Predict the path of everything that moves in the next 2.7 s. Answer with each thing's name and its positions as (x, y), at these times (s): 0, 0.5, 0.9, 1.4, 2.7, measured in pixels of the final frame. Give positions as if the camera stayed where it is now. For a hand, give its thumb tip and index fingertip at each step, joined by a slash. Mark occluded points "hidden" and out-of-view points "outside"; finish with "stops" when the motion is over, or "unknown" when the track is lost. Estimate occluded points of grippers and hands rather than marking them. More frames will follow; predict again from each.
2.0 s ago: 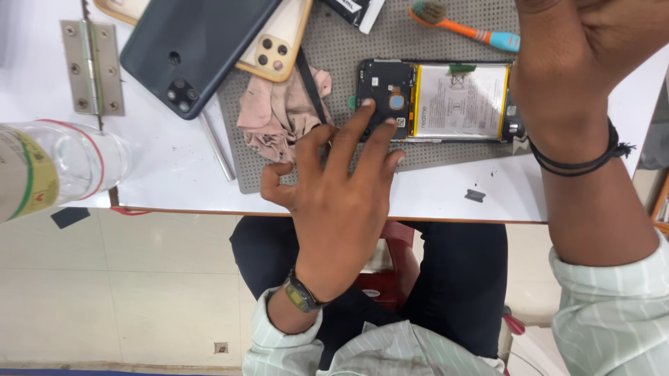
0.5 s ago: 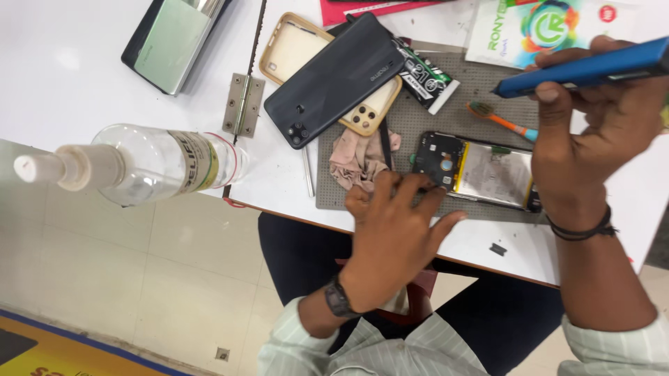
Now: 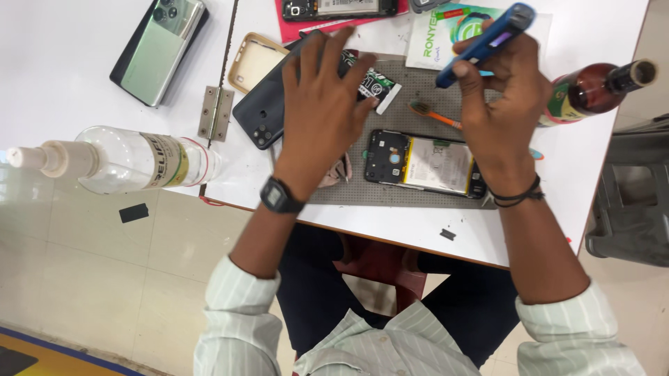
blue electric screwdriver: (484, 46) (482, 41) (471, 47) (468, 49) (448, 83)
dark blue phone back cover: (277, 99) (240, 87) (246, 79) stops
beige phone case: (263, 65) (295, 84) (313, 79) (286, 70) (300, 97)
black glue tube: (371, 84) (371, 84) (370, 66) (367, 41) hidden
left hand: (369, 103)/(369, 65) (315, 43)/(314, 36) (357, 88)/(355, 80) (361, 92)/(364, 78) (361, 165)/(361, 161)
right hand: (459, 63)/(487, 36) (463, 55)/(489, 32) (455, 53)/(479, 29) (457, 56)/(478, 34) (469, 72)/(469, 79)

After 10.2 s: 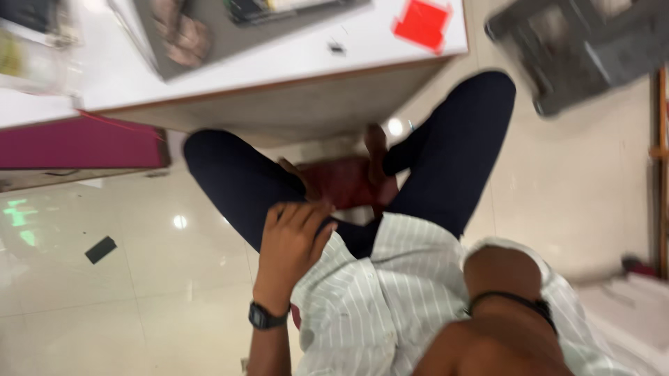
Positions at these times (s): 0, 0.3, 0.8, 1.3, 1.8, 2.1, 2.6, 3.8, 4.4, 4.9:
dark magnet piece holding screws: hidden hidden hidden hidden hidden outside outside outside outside (388, 44)
left hand: (334, 225)/(329, 209) (408, 244)/(412, 222) (441, 179)/(449, 157) (468, 59)/(469, 47) outside outside outside outside (547, 86)/(541, 93) (349, 203)/(341, 207)

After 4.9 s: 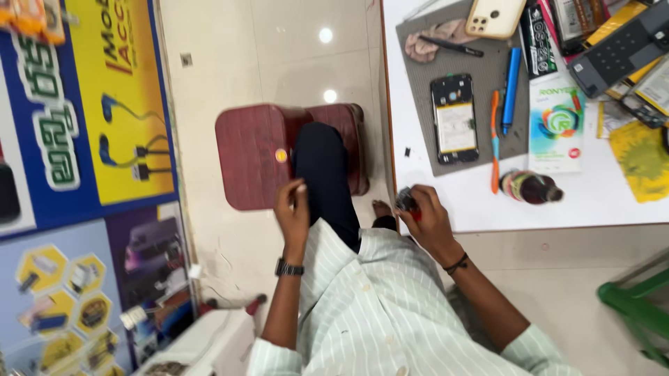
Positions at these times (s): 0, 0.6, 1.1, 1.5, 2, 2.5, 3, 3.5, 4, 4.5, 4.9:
blue electric screwdriver: (511, 89) (511, 89) (511, 89) (511, 89) (511, 89) (511, 89) (511, 89) (511, 89) (511, 89) (530, 81) (509, 126)
dark magnet piece holding screws: (407, 201) (396, 223) (420, 190) (431, 69) (435, 67) (431, 63) stops
black tweezers: (452, 46) (457, 39) (438, 6) stops
crumpled pink cloth: (434, 42) (440, 35) (443, 25) stops
left hand: (303, 170)/(302, 165) (428, 78)/(432, 64) (444, 62)/(459, 50) (429, 37)/(449, 32) (418, 55)/(418, 54) (420, 58)/(416, 62) (428, 68)/(424, 69) (485, 89)/(494, 77) (527, 82)/(527, 77) (491, 85)/(497, 76) (455, 98)/(461, 95)
right hand: (384, 199)/(402, 175) (388, 218)/(405, 198) (420, 174)/(442, 172) (422, 57)/(453, 54) (425, 86)/(444, 82) (435, 83)/(441, 85) (451, 102)/(444, 104) (501, 87)/(500, 83) (521, 88)/(535, 82) (519, 99)/(532, 94) (499, 140)/(526, 140)

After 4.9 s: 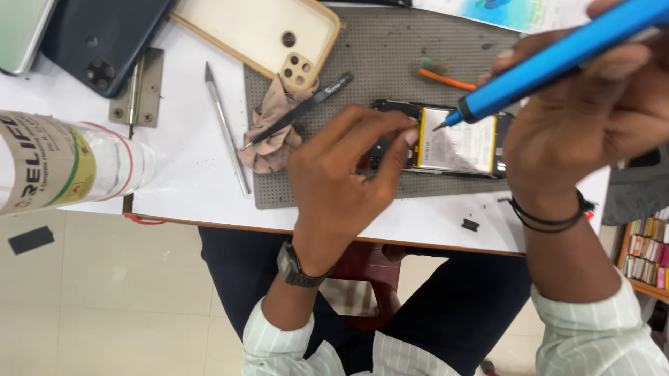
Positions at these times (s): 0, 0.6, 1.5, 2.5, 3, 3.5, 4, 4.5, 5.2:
blue electric screwdriver: (570, 54) (549, 66) (555, 134) (475, 137) (466, 146) (477, 143) (482, 143) (482, 144) (482, 136)
left hand: (409, 134)/(409, 123) (408, 140)/(408, 127) (426, 166)/(427, 156) (397, 170)/(398, 162) (396, 170)/(396, 161) (337, 194)/(337, 168) (355, 190)/(351, 170) (342, 186)/(339, 172) (343, 180)/(336, 182)
right hand: (593, 80)/(603, 26) (562, 103)/(551, 53) (500, 156)/(516, 114) (430, 168)/(469, 116) (424, 176)/(454, 137) (432, 172)/(476, 115) (439, 176)/(473, 109) (438, 176)/(474, 113) (439, 172)/(474, 108)

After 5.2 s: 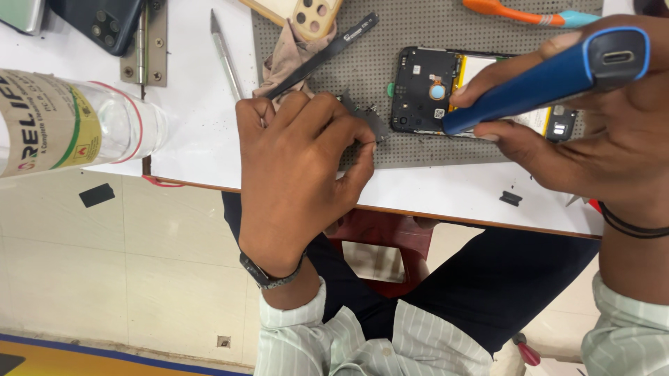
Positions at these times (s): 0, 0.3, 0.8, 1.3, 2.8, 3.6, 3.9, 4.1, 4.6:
blue electric screwdriver: (541, 84) (541, 88) (534, 92) (596, 103) (578, 167) (524, 26) (520, 28) (519, 26) hidden
left hand: (367, 142)/(358, 144) (364, 137)/(345, 137) (382, 129)/(354, 129) (405, 117)/(405, 111) (417, 124)/(417, 119) (426, 60)/(442, 53) (426, 62)/(441, 56) (429, 58)/(446, 49) (338, 149)/(335, 128)
right hand: (481, 131)/(534, 45) (481, 131)/(541, 48) (479, 128)/(546, 48) (607, 126)/(573, 80) (535, 147)/(527, 144) (504, 40)/(551, 10) (499, 46)/(535, 12) (500, 47)/outside unknown

